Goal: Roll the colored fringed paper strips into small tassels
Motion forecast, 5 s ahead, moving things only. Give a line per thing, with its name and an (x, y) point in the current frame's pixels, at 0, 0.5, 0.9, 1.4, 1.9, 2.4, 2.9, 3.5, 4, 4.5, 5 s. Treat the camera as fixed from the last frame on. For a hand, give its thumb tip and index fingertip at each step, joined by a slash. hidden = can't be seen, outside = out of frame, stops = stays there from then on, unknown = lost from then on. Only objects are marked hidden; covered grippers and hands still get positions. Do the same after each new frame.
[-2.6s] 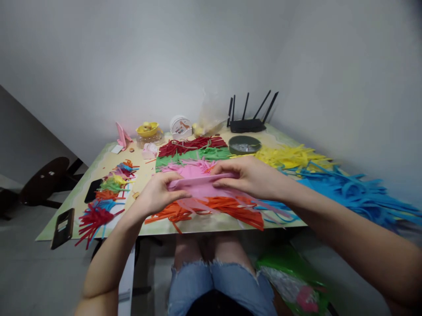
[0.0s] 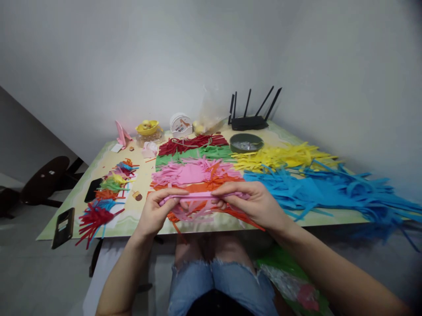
pink fringed paper strip: (198, 197) (197, 201) (198, 197) (198, 196) (200, 198) (200, 196) (199, 203) (203, 200) (199, 176) (188, 177) (198, 183)
left hand: (180, 198)/(184, 198) (184, 201)/(179, 210) (183, 203)/(186, 195) (187, 204)/(192, 191) (195, 200)/(197, 205) (184, 200)/(192, 201) (188, 206)/(196, 209) (195, 199)/(204, 193) (198, 176)/(202, 173) (174, 161)/(177, 167) (187, 170)/(185, 174)
right hand: (220, 196)/(213, 198) (215, 197)/(213, 201) (216, 193)/(210, 192) (213, 194)/(205, 193) (208, 197)/(205, 201) (216, 198)/(208, 200) (218, 205)/(208, 211) (203, 200)/(204, 210) (200, 171)/(197, 172) (234, 132)/(235, 132) (241, 146)/(244, 144)

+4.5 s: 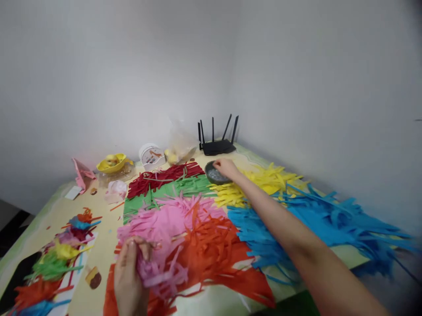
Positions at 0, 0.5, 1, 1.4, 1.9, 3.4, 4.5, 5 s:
pink fringed paper strip: (157, 266) (176, 265) (174, 275) (176, 280) (172, 299) outside outside outside
left hand: (134, 242)/(141, 246) (158, 244)/(157, 247) (157, 255)/(156, 259) (159, 259)/(160, 263) (156, 268)/(157, 272) outside outside outside
right hand: (209, 169)/(209, 168) (218, 178)/(220, 175) (219, 178)/(221, 174) (217, 178)/(219, 175) (215, 171)/(215, 171) outside outside outside

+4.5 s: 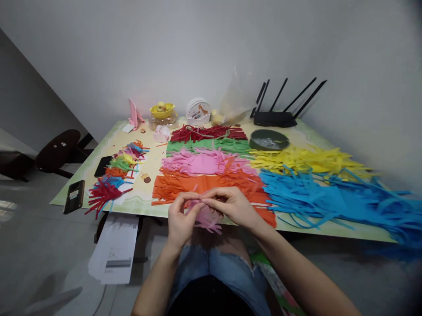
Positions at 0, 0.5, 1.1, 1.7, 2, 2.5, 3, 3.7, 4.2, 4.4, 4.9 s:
pink fringed paper strip: (206, 217) (205, 215) (117, 227) (106, 196) hidden hidden hidden hidden hidden hidden hidden
yellow fringed paper strip: hidden hidden hidden hidden hidden hidden (323, 143) (320, 146) (318, 143) (318, 142) (286, 137)
left hand: (202, 203)/(199, 200) (197, 198)/(196, 198) (109, 217)/(117, 210) (116, 195)/(123, 189) unknown
right hand: (202, 201)/(200, 203) (204, 192)/(202, 196) (178, 213)/(174, 207) (205, 207)/(202, 211) (244, 200)/(238, 202) (325, 158)/(325, 157) (325, 154)/(326, 151) (328, 151)/(328, 147) (315, 160)/(317, 155) (314, 159)/(316, 153) (308, 154)/(310, 150)

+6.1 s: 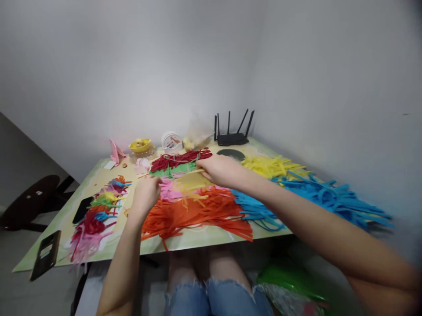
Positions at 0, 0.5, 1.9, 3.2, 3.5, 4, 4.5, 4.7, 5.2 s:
yellow fringed paper strip: (188, 182) (189, 182) (183, 203) (182, 206) (183, 206) (185, 213) (182, 208) stops
left hand: (159, 185)/(165, 184) (173, 185)/(174, 191) (157, 215)/(169, 213) (162, 213)/(168, 219) (170, 214)/(165, 219) (174, 212)/(171, 217) (169, 211)/(175, 207) (166, 215)/(172, 219) (171, 216)/(173, 214)
right hand: (202, 171)/(202, 174) (216, 161)/(207, 157) (206, 205)/(195, 205) (208, 205)/(202, 209) (198, 205)/(202, 208) (200, 206)/(195, 203) (198, 206)/(192, 206) (199, 209)/(194, 214) (199, 207)/(194, 207)

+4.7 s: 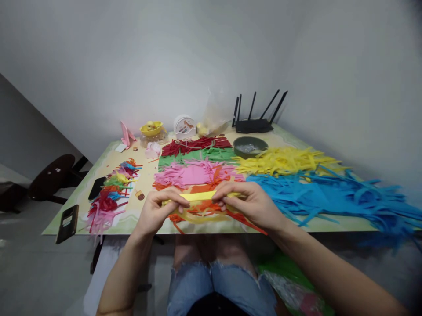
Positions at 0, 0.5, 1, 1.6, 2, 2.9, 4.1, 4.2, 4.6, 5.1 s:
yellow fringed paper strip: (199, 197) (200, 196) (201, 197) (202, 207) (203, 200) (197, 179) (198, 199) (200, 198) (197, 202) (190, 220)
left hand: (181, 201)/(188, 205) (185, 202)/(187, 200) (185, 200)/(190, 199) (194, 210)/(200, 205) (187, 201)/(197, 201) (184, 174)/(183, 174) (193, 179)/(191, 183) (195, 178)/(195, 182) (188, 186)/(188, 189) (179, 201)/(179, 203)
right hand: (219, 198)/(213, 202) (219, 196)/(212, 194) (217, 197)/(211, 199) (218, 204)/(210, 213) (211, 200)/(201, 190) (197, 172)/(192, 170) (235, 138)/(233, 140) (222, 149)/(220, 152) (193, 184)/(191, 182) (184, 200)/(183, 197)

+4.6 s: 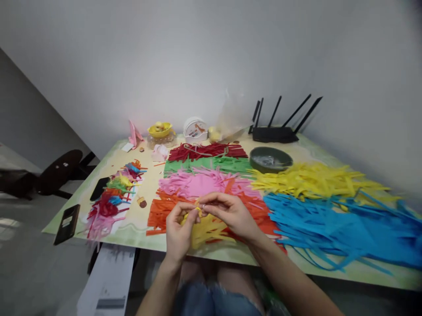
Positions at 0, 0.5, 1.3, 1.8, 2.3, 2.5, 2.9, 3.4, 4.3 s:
yellow fringed paper strip: (205, 225) (196, 248) (192, 258) (194, 257) (195, 258) (194, 257) (178, 257) (80, 246) (104, 226)
left hand: (197, 209)/(196, 211) (184, 228)/(184, 230) (181, 242)/(182, 242) (181, 248)/(182, 248) (178, 248)/(176, 247) (182, 247)/(177, 242) (170, 245)/(164, 246) (97, 243)/(102, 238) (70, 222)/(67, 221)
right hand: (203, 208)/(200, 204) (190, 232)/(189, 225) (184, 244)/(185, 243) (183, 245)/(183, 241) (181, 245)/(181, 241) (181, 243)/(182, 244) (174, 232)/(177, 232) (175, 246)/(176, 242) (179, 243)/(181, 244)

